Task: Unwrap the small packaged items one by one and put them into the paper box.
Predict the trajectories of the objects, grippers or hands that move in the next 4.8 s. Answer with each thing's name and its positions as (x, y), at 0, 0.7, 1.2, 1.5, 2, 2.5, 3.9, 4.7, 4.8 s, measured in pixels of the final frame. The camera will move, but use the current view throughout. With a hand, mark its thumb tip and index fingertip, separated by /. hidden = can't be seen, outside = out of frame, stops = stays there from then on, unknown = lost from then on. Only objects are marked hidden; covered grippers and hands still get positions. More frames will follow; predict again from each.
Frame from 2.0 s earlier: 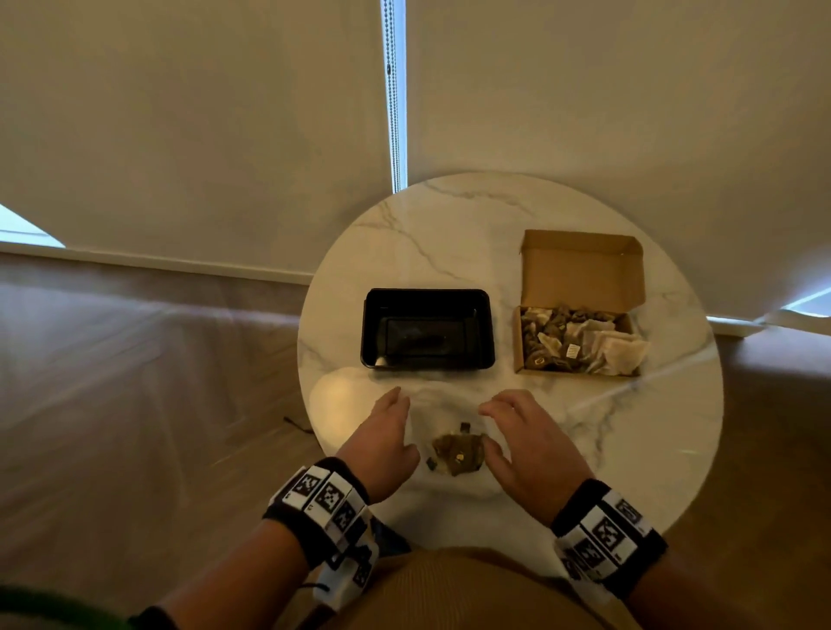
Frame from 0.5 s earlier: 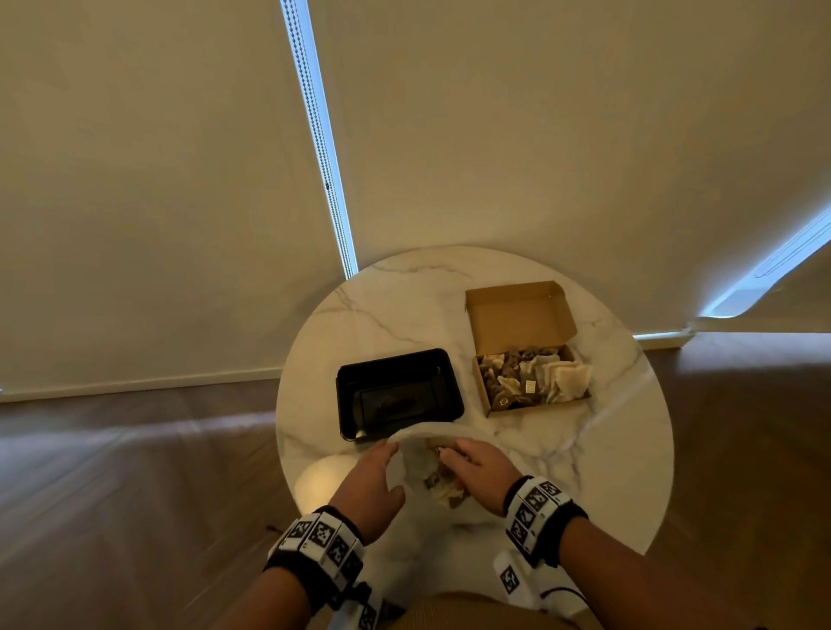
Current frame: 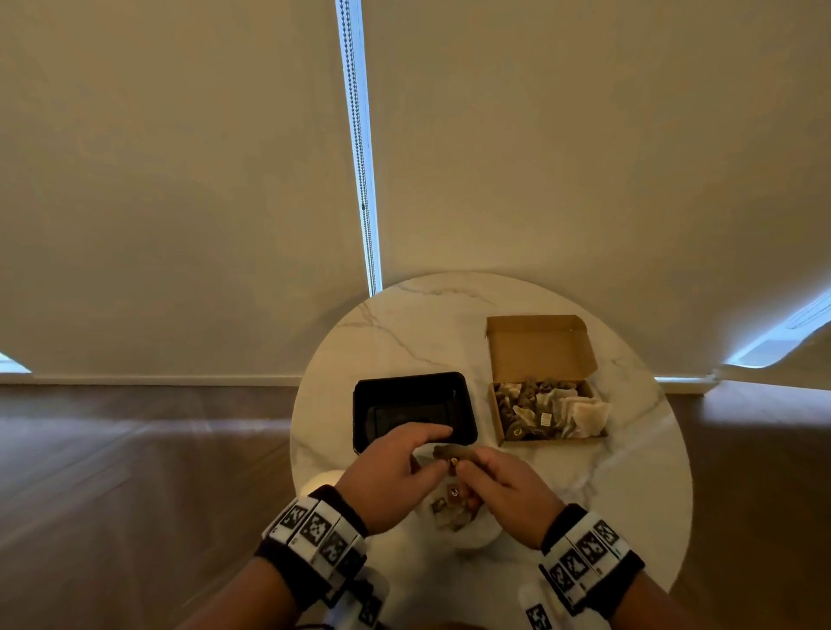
brown tea bag: (449, 455) (446, 465) (463, 442) (487, 432) (479, 425) (472, 403) (405, 477) (413, 454) (429, 452)
left hand: (446, 460)/(452, 426) (428, 452)/(442, 435) (442, 445)/(447, 415) (445, 440)/(455, 440) (448, 430)/(462, 430) (459, 455)/(475, 451) (400, 469)/(405, 461) (418, 461)/(426, 452) (437, 458)/(445, 445)
right hand: (460, 462)/(448, 472) (461, 471)/(454, 456) (478, 442)/(465, 433) (497, 428)/(486, 421) (489, 429)/(492, 424) (482, 406)/(486, 404) (448, 506)/(449, 499) (492, 432)/(489, 443) (496, 426)/(493, 437)

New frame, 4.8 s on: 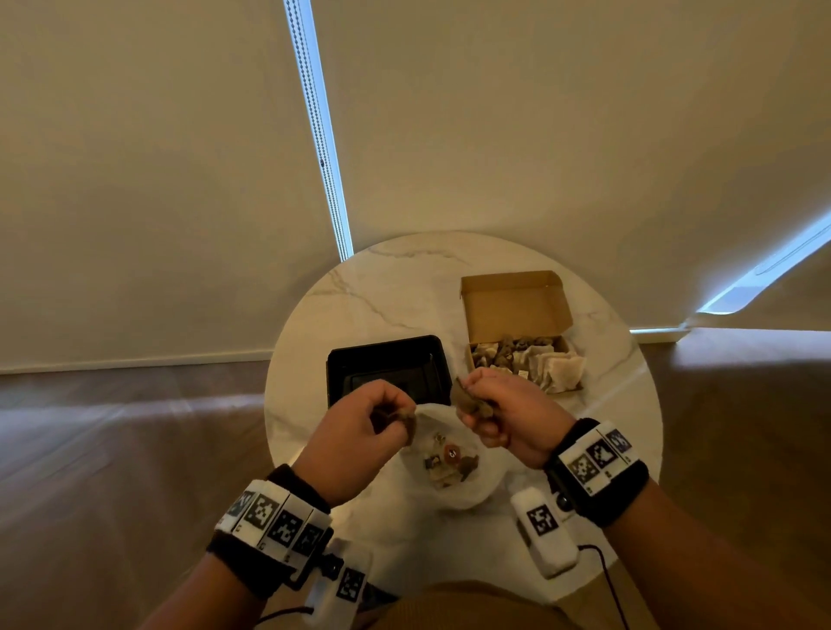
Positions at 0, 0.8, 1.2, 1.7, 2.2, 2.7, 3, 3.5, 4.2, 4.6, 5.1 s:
brown tea bag: (397, 418) (434, 411) (436, 415) (428, 402) (405, 391) (395, 397) (408, 403) (423, 416) (451, 440) (481, 428) (481, 411)
brown tea bag: (467, 400) (454, 408) (442, 392) (435, 381) (411, 377) (402, 380) (414, 387) (427, 391) (458, 405) (481, 418) (480, 405)
left hand: (406, 423)/(413, 410) (447, 409)/(452, 410) (433, 405)/(440, 414) (426, 394)/(434, 389) (404, 387)/(410, 393) (392, 391)/(398, 392) (400, 401)/(410, 405) (421, 410)/(428, 408) (451, 433)/(436, 403) (479, 422)/(468, 409) (488, 408)/(477, 373)
right hand: (467, 387)/(464, 398) (460, 394)/(442, 402) (460, 384)/(456, 386) (432, 411)/(426, 404) (441, 413)/(418, 403) (453, 391)/(433, 388) (437, 391)/(424, 374) (437, 382)/(433, 369) (453, 403)/(463, 395) (475, 398)/(480, 400) (488, 422)/(486, 400)

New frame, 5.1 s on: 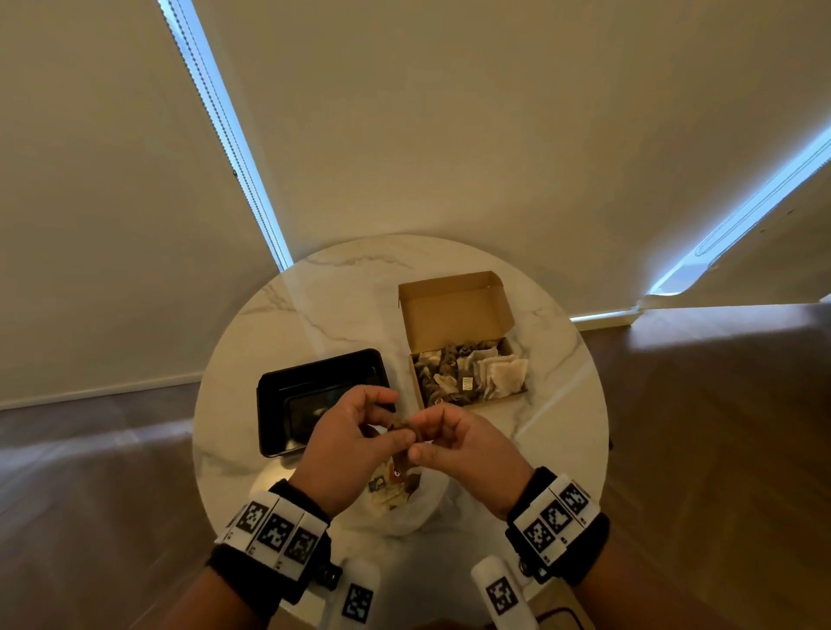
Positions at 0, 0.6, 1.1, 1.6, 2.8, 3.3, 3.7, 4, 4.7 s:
brown tea bag: (403, 439) (461, 376) (452, 379) (456, 385) stops
brown tea bag: (403, 433) (461, 371) (452, 376) (456, 383) stops
cream tea bags: hidden hidden hidden hidden hidden (377, 457) (371, 462) (375, 456) (363, 406)
left hand: (410, 434)/(397, 398) (349, 487)/(342, 475) (349, 473)/(343, 462) (344, 471)/(343, 456) (339, 498)/(344, 443) (348, 466)/(348, 436) (373, 454)/(375, 451) (367, 450)/(374, 450) (360, 407)/(359, 411)
right hand: (410, 450)/(410, 426) (469, 381)/(466, 375) (454, 378)/(457, 371) (395, 500)/(396, 497) (386, 472)/(383, 465) (386, 449)/(392, 450) (382, 468)/(380, 442) (395, 452)/(388, 448) (392, 411)/(387, 413)

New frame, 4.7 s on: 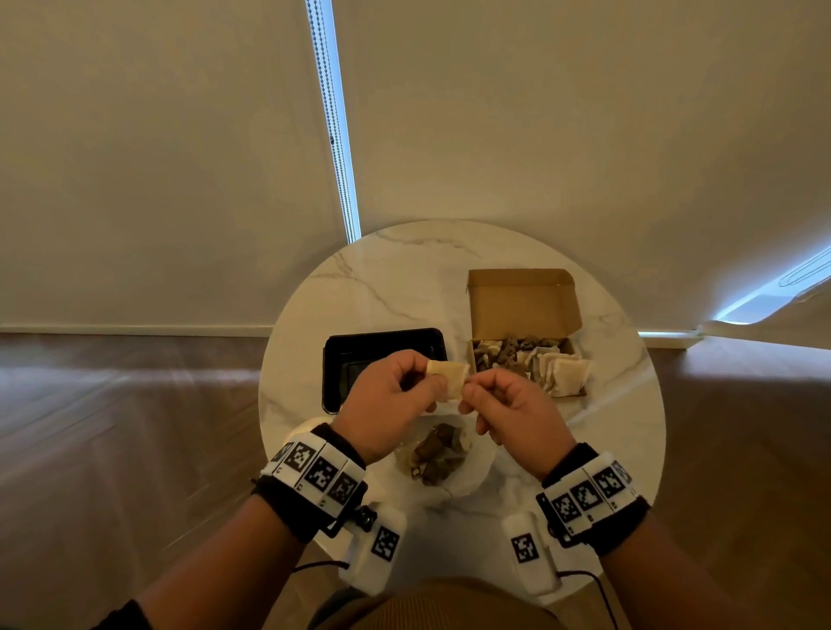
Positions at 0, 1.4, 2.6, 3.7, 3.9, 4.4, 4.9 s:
cream tea bags: (448, 378) (423, 412) (464, 414) (526, 378) stops
left hand: (441, 379)/(440, 382) (385, 409)/(382, 412) (451, 417)/(447, 413) (415, 427)/(415, 430) (402, 434)/(402, 420) (380, 459)/(394, 420) (378, 437)/(380, 417)
right hand: (468, 388)/(462, 390) (460, 411)/(455, 408) (473, 417)/(469, 412) (522, 377)/(522, 369) (461, 419)/(458, 417) (426, 462)/(418, 440) (440, 432)/(437, 432)

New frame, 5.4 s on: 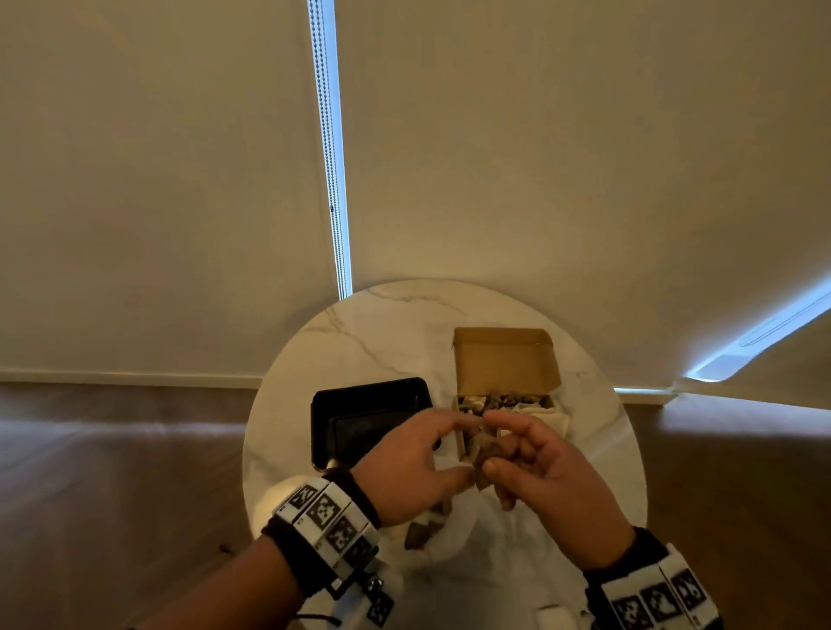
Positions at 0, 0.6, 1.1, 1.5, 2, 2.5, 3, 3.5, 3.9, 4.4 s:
brown tea bag: (484, 459) (515, 398) (469, 399) (425, 468) (439, 480) (444, 474) (386, 460) (367, 503) (366, 500) (400, 480)
brown tea bag: hidden hidden hidden hidden hidden hidden hidden hidden (420, 529) (462, 464)
left hand: (483, 469)/(484, 417) (466, 435)/(475, 446) (460, 445)/(456, 436) (426, 420)/(432, 430) (452, 466)/(458, 442) (441, 447)/(444, 450) (385, 448)/(382, 442) (369, 486)/(367, 480) (367, 482)/(364, 476) (397, 460)/(414, 459)
right hand: (488, 467)/(484, 423) (519, 397)/(509, 397) (470, 398)/(472, 394) (422, 465)/(410, 455) (439, 464)/(432, 461) (447, 465)/(444, 463) (430, 490)/(431, 494) (416, 527)/(420, 499) (416, 501)/(419, 505) (470, 449)/(455, 449)

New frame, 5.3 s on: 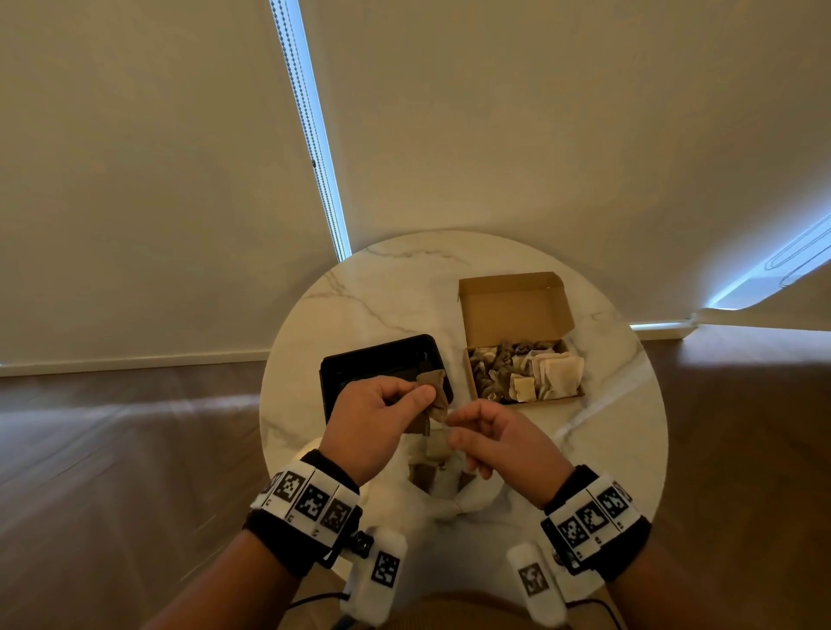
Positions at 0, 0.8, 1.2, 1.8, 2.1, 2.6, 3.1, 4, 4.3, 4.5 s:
brown tea bag: (418, 416) (417, 402) (426, 440) (427, 432) (425, 428) (443, 415) (472, 427) (526, 387) (508, 389) (508, 389)
brown tea bag: (434, 392) (433, 375) (452, 414) (454, 418) (461, 402) (452, 399) (473, 417) (526, 384) (507, 386) (507, 386)
left hand: (428, 388)/(434, 395) (424, 368)/(432, 376) (446, 407)/(448, 416) (436, 403)/(446, 409) (423, 411)/(430, 407) (446, 408)/(444, 401) (474, 418)/(466, 409) (433, 457)/(432, 452) (425, 455)/(424, 453) (418, 456)/(418, 456)
right hand: (449, 433)/(447, 422) (454, 418)/(449, 426) (464, 411)/(459, 420) (464, 411)/(456, 393) (466, 409)/(462, 388) (453, 408)/(466, 403) (473, 430)/(476, 415) (527, 391)/(530, 386) (532, 390)/(531, 378) (531, 390)/(536, 380)

